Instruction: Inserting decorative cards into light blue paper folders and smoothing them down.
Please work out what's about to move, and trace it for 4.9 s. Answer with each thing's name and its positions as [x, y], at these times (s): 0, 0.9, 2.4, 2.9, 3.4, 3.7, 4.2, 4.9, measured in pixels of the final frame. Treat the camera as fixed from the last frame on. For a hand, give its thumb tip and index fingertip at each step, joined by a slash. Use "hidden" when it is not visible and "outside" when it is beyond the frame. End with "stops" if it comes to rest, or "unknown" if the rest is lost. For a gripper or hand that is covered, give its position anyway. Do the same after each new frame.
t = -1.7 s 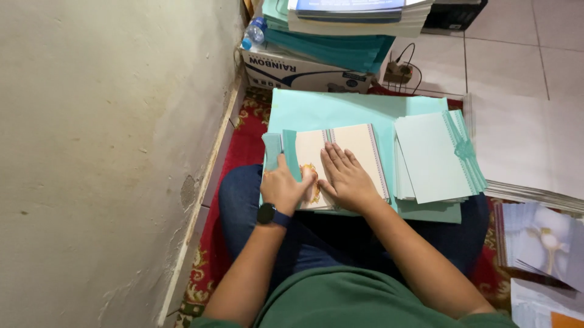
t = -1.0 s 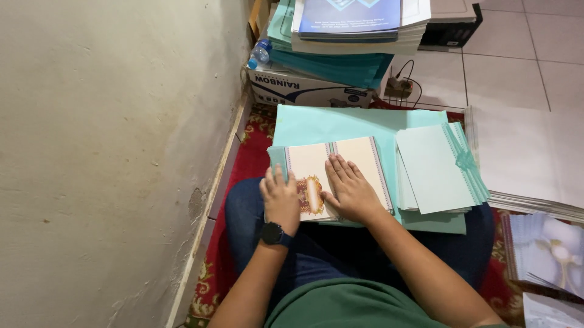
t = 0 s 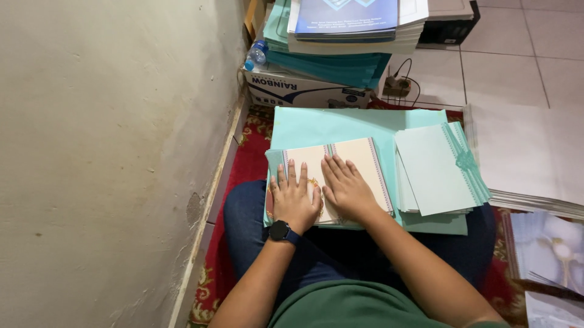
left hand: [318, 189]/[305, 164] [319, 190]/[304, 164] [318, 189]/[302, 164] [315, 197]/[298, 174] [300, 166]/[279, 149] [299, 167]/[280, 148] [299, 166]/[280, 148] [300, 166]/[286, 147]
right hand: [322, 188]/[321, 164] [323, 190]/[329, 163] [323, 187]/[329, 160] [324, 189]/[330, 163] [324, 188]/[330, 162] [318, 171]/[326, 147] [324, 200]/[330, 174] [320, 179]/[328, 155]

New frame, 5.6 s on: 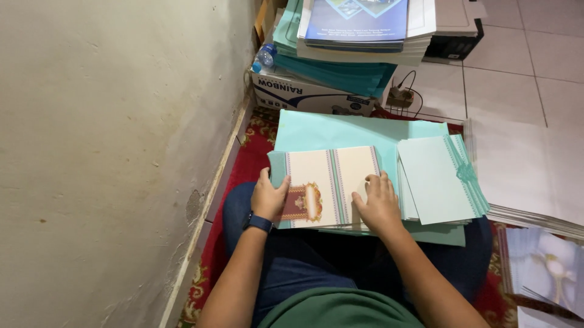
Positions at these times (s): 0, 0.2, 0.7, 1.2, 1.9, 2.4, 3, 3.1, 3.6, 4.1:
left hand: [289, 175]/[271, 169] [278, 173]/[268, 177] [268, 175]/[261, 170] [270, 183]/[238, 166] [275, 184]/[272, 179] [279, 172]/[278, 170] [288, 177]/[281, 179] [287, 177]/[280, 179] [294, 189]/[281, 169] [312, 191]/[302, 168]
right hand: [354, 193]/[366, 181] [343, 197]/[354, 186] [361, 182]/[371, 169] [387, 190]/[406, 165] [378, 191]/[379, 186] [373, 182]/[378, 173] [347, 195]/[348, 171] [333, 204]/[328, 177] [325, 204]/[330, 177] [318, 195]/[329, 166]

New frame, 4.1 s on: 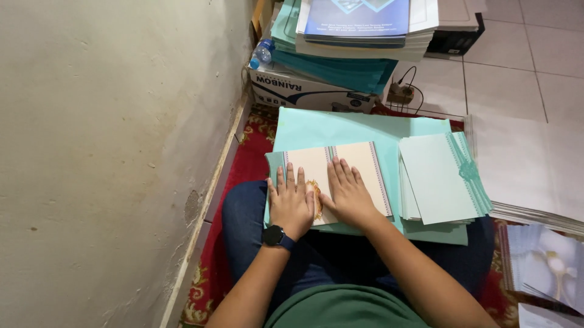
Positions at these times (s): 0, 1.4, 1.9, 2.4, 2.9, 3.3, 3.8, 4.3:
left hand: [312, 192]/[301, 169] [306, 191]/[298, 167] [311, 187]/[298, 164] [313, 179]/[298, 156] [321, 195]/[308, 169] [318, 188]/[308, 164] stops
right hand: [318, 196]/[329, 166] [305, 182]/[306, 159] [323, 188]/[322, 165] [323, 188]/[323, 164] [322, 187]/[326, 160] [322, 184]/[328, 157] [321, 189]/[328, 162] [328, 180]/[328, 157]

